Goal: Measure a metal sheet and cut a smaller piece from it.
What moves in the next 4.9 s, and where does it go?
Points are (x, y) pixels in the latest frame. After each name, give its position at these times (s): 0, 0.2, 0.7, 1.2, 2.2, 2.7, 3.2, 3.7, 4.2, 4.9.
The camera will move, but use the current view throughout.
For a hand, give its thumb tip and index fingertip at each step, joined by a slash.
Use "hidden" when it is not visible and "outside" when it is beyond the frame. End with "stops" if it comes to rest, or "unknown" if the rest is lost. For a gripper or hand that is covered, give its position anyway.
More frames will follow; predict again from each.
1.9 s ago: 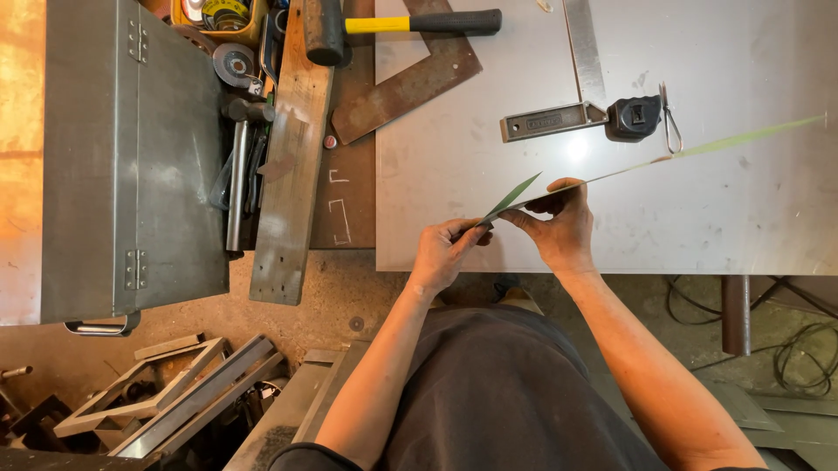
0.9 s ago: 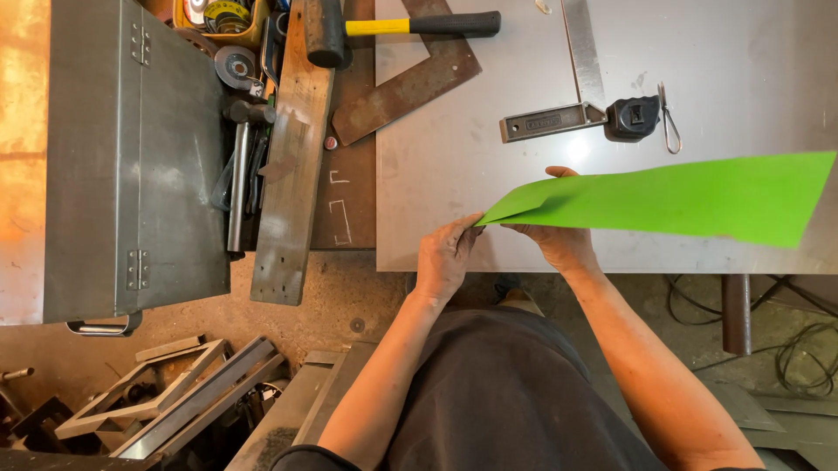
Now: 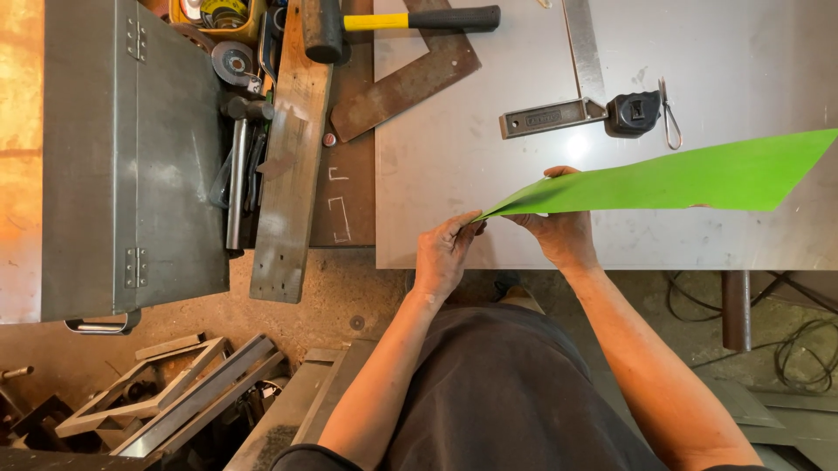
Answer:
large tapered green sheet: (661, 182) (660, 177) (665, 163) (667, 154) (507, 104) (432, 149) (420, 139) (401, 135) (424, 158) (441, 166)
small green rectangular strip: (513, 203) (518, 199) (550, 197) (557, 202) (482, 187) (441, 219) (439, 206) (430, 195) (448, 205) (467, 210)
left hand: (476, 227)/(480, 210) (478, 226)/(482, 211) (510, 224)/(517, 218) (529, 230)/(533, 218) (397, 171)/(405, 161) (422, 222)/(423, 206) (424, 215)/(416, 195) (417, 205)/(406, 191) (437, 212)/(428, 201) (448, 209)/(450, 206)
right hand: (504, 213)/(542, 174) (518, 209)/(548, 181) (587, 196)/(594, 184) (594, 192)/(611, 178) (479, 198)/(470, 204) (447, 223)/(441, 221) (457, 197)/(455, 219) (429, 239)/(427, 238) (447, 242)/(442, 242) (470, 245)/(461, 242)

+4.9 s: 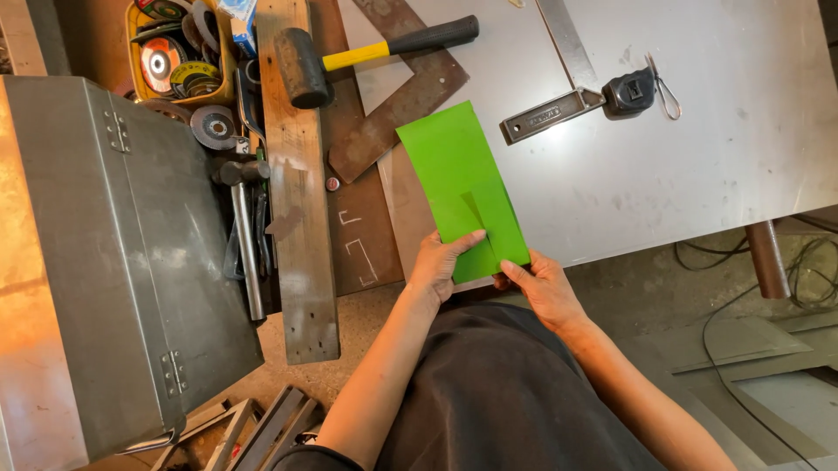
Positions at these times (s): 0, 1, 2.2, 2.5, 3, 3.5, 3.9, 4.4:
large tapered green sheet: (460, 188) (430, 150) (274, 213) stops
small green rectangular strip: (495, 226) (485, 204) (505, 212) (505, 211) (532, 237) (515, 253) (478, 242) (460, 231)
left hand: (476, 231)/(474, 225) (473, 220)/(466, 210) (297, 263)/(292, 257) (269, 266)/(245, 261) (538, 251)/(545, 250) (525, 266)/(527, 261) (501, 252)/(490, 249) (484, 239)/(471, 234)
right hand: (507, 262)/(496, 260) (504, 235)/(489, 239) (512, 248)/(502, 252) (512, 249)/(502, 252) (554, 279)/(547, 275) (652, 258)/(655, 246) (658, 242)/(697, 198) (643, 232)/(705, 188)

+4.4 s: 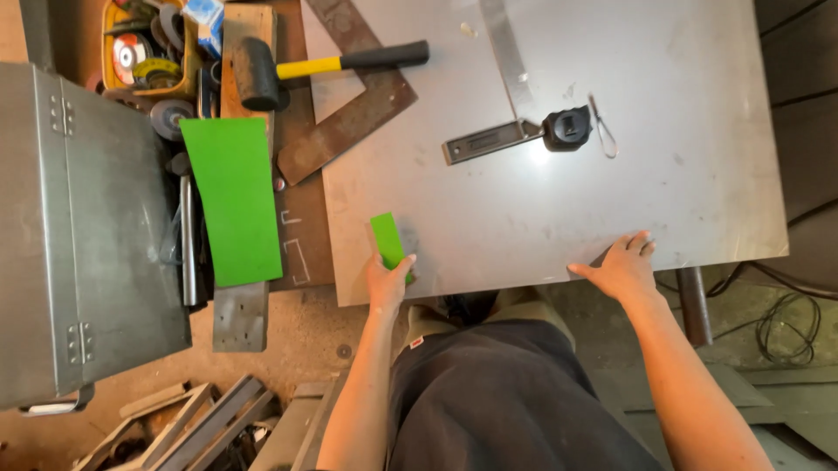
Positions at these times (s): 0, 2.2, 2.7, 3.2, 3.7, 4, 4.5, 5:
small green rectangular strip: (392, 247) (416, 246) (422, 264) (460, 266) (455, 268) (475, 261) (480, 265) (511, 295)
left hand: (413, 257)/(403, 251) (437, 264)/(418, 262) (438, 281)/(417, 268) (474, 289)/(454, 276) (474, 290)/(446, 259) (487, 286)/(456, 258) (491, 294)/(462, 274) (515, 324)/(505, 297)

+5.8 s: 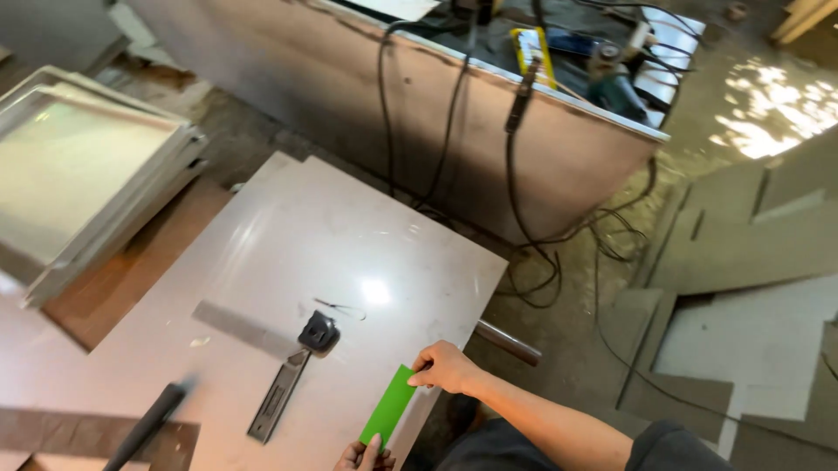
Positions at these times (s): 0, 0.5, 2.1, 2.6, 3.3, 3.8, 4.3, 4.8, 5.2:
small green rectangular strip: (389, 407) (393, 394) (309, 440) (310, 419) (317, 409) (323, 400) (369, 375) (374, 387) (389, 392)
left hand: (375, 437)/(373, 444) (371, 427)/(378, 427) (296, 461)/(307, 430) (292, 443)/(308, 417) (302, 453)/(307, 425) (294, 457)/(309, 423) (361, 460)/(324, 467) outside (355, 444)/(355, 457)

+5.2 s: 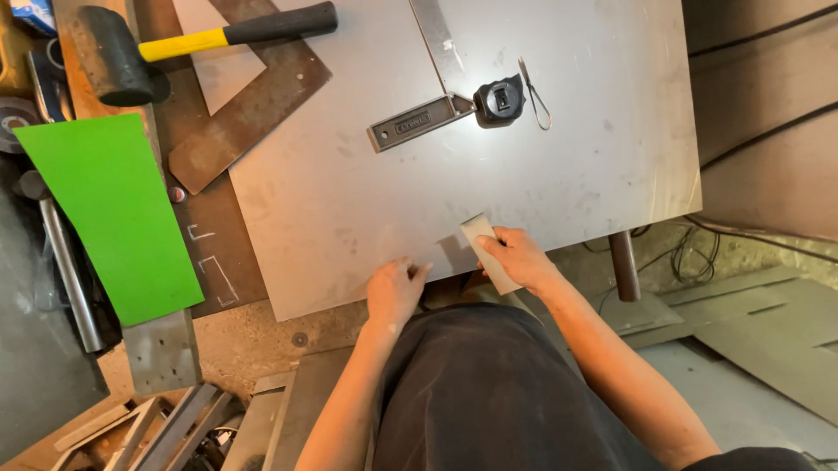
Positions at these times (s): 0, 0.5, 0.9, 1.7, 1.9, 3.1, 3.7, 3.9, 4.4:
large tapered green sheet: (115, 215) (115, 215) (115, 215) (115, 215) (115, 215) (115, 215) (115, 215) (116, 204) (44, 181)
small green rectangular strip: (491, 254) (503, 239) (546, 243) (542, 225) (531, 220) (527, 221) (448, 218) (423, 219) (425, 236)
left hand: (428, 265)/(414, 272) (491, 252)/(478, 230) (520, 249)/(521, 240) (503, 250)/(495, 247) (503, 253)/(492, 250) (471, 269)/(461, 264) (213, 258)/(117, 275) (216, 256)/(109, 264) (111, 283)/(79, 276)
right hand: (482, 239)/(478, 249) (510, 254)/(499, 222) (550, 262)/(537, 228) (553, 243)/(543, 213) (541, 237)/(531, 208) (532, 242)/(526, 207) (448, 237)/(448, 200) (425, 244)/(425, 205) (425, 258)/(426, 220)

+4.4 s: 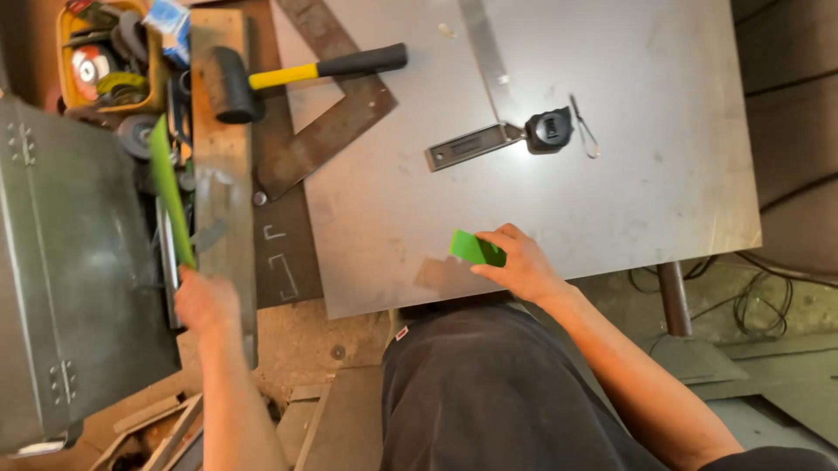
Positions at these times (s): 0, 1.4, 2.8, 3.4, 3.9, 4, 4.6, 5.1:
large tapered green sheet: (170, 194) (441, 128) (404, 124) (405, 126) (411, 127) (407, 127) (413, 126) (391, 127)
small green rectangular strip: (477, 250) (480, 226) (465, 230) stops
left hand: (210, 278)/(187, 271) (450, 247)/(443, 210) (440, 241)/(429, 224) (441, 246)/(429, 220) stops
right hand: (476, 270)/(478, 236) (483, 244)/(492, 226) (471, 248)/(473, 231) (475, 252)/(475, 232) stops

